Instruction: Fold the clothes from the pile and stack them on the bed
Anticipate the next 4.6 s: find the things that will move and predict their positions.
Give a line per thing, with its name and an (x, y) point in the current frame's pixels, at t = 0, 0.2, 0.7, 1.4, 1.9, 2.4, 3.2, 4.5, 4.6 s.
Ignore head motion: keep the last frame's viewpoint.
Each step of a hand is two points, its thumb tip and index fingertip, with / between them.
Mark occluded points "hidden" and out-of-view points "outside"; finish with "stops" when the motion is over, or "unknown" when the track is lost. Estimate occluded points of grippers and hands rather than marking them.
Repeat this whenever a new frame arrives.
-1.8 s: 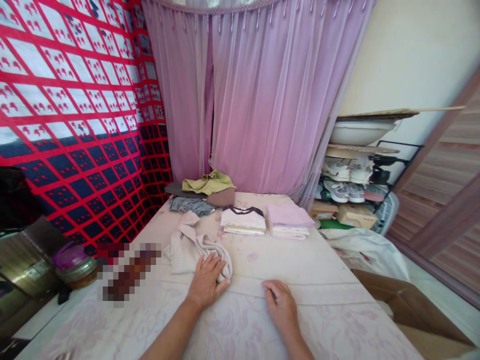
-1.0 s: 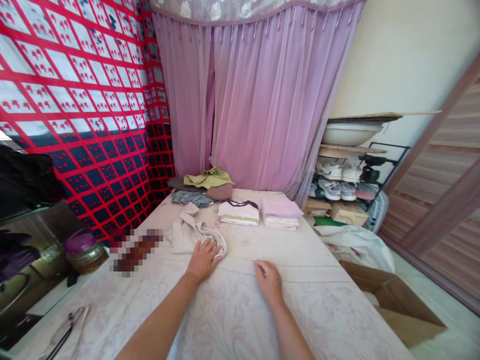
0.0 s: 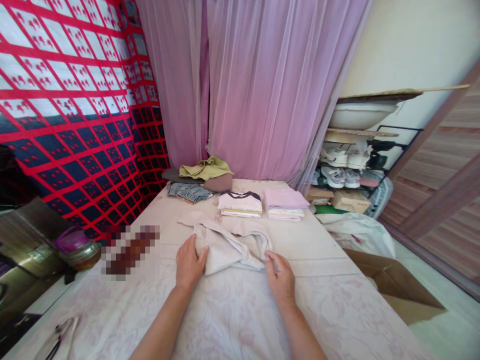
off-white ribbed pants: (227, 247) (223, 249) (229, 243) (237, 248) (253, 235) (227, 230) (234, 237) (241, 246) (244, 243)
left hand: (204, 247)/(198, 236) (200, 245)/(197, 235) (200, 246)/(196, 235) (207, 249)/(201, 238) (210, 247)/(210, 234) (184, 234)/(174, 228) (183, 239)/(179, 231) (183, 241)/(184, 234) (183, 242)/(184, 235)
right hand: (269, 258)/(264, 253) (249, 243)/(245, 235) (254, 219)/(250, 216) (252, 231)/(254, 224) (301, 216)/(302, 212) (267, 225)/(260, 221) (273, 236)/(275, 245) (306, 241)/(305, 240) (325, 245)/(327, 242)

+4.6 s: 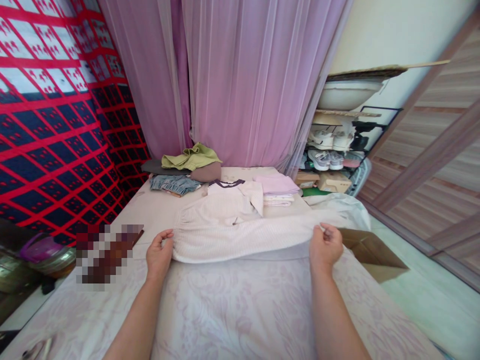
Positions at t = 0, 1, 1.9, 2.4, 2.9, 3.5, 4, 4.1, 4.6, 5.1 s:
left hand: (171, 240)/(172, 232) (159, 238)/(161, 233) (184, 214)/(182, 209) (185, 207)/(182, 207) (182, 201)/(176, 193) (197, 256)/(198, 240) (173, 249)/(178, 247) (170, 248)/(176, 245) (188, 243)/(197, 240) (216, 240)/(214, 226)
right hand: (316, 228)/(317, 225) (257, 208)/(257, 198) (266, 209)/(271, 200) (284, 191)/(283, 192) unknown

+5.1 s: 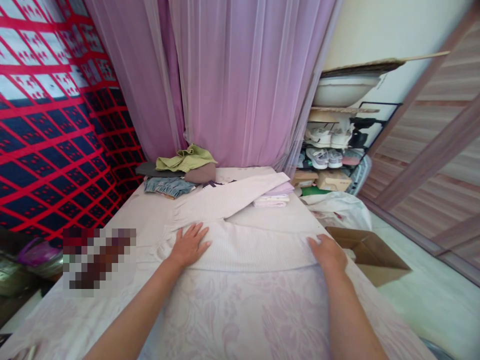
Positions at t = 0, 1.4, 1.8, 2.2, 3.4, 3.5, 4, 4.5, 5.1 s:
off-white ribbed pants: (234, 232) (226, 225) (225, 226) (226, 227) (221, 229) (217, 227) (217, 225) (220, 221) (230, 225)
left hand: (208, 243)/(207, 229) (161, 243)/(158, 245) (161, 240)/(156, 238) (178, 241)/(181, 232) (199, 248)/(195, 233) (200, 249)/(195, 233) (201, 249)/(197, 234) (184, 230)/(186, 229) (175, 212)/(173, 208)
right hand: (311, 236)/(317, 238) (229, 247)/(230, 233) (229, 247)/(231, 234) (229, 247)/(231, 234) (227, 224)/(228, 222) (222, 221)/(225, 220) (225, 218)/(227, 219) (224, 234)/(222, 233) (279, 183)/(284, 178)

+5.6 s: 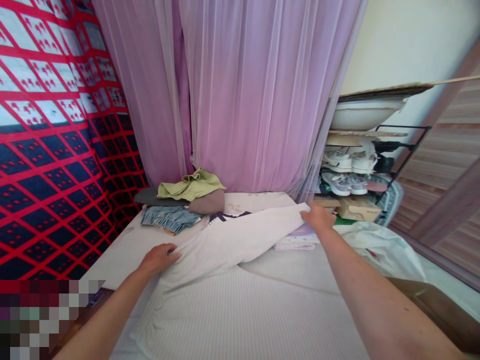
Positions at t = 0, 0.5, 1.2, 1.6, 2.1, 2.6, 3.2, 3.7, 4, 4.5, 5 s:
off-white ribbed pants: (245, 275) (244, 278) (263, 315) (266, 325) (256, 315) (255, 318) (247, 307) (253, 306) (255, 306) (259, 307) (266, 308)
left hand: (179, 254)/(177, 253) (173, 246)/(172, 242) (151, 307)/(154, 307) (146, 319)/(151, 319) (165, 283)/(165, 285) (163, 288)/(165, 285) (162, 287)/(162, 276) (160, 293)/(157, 279) (160, 292)/(155, 279) (205, 349)/(210, 320) (248, 359)/(255, 342)
right hand: (303, 211)/(307, 204) (313, 200)/(312, 196) (378, 307)/(382, 305) (387, 295)/(376, 292) (242, 266)/(240, 268) (239, 268)/(234, 262) (237, 263)/(234, 255) (250, 269)/(254, 262) (249, 267)/(254, 260) (274, 278)/(275, 268) (314, 303)/(307, 299)

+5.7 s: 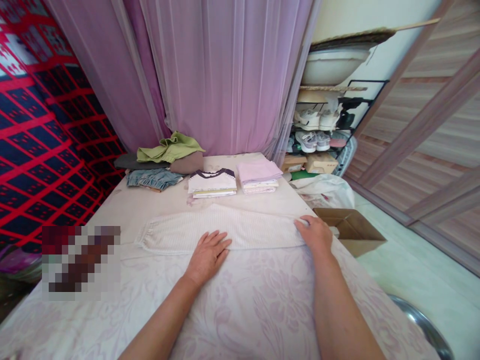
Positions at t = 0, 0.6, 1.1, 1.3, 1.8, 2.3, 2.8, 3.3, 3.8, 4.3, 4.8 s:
right hand: (298, 221)/(302, 219) (299, 216)/(304, 209) (303, 216)/(308, 211) (304, 216)/(308, 211) (304, 217)/(307, 214) (262, 223)/(264, 213) (269, 225)/(272, 215) (261, 213)/(262, 212) (262, 213)/(261, 209) (286, 215)/(281, 210) (293, 215)/(292, 215)

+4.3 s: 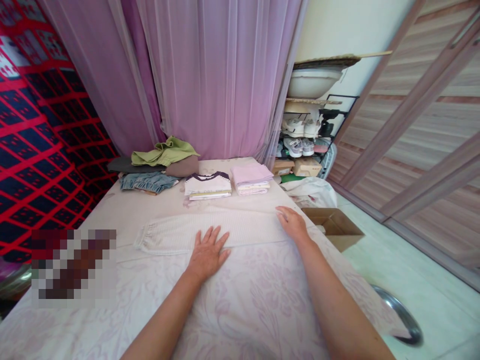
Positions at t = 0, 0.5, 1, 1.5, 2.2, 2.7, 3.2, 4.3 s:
right hand: (277, 214)/(273, 209) (283, 213)/(282, 214) (278, 214)/(276, 202) (267, 223)/(267, 213) (231, 247)/(224, 241) (227, 247)/(222, 249) (216, 249)/(209, 247) (162, 240)/(165, 226)

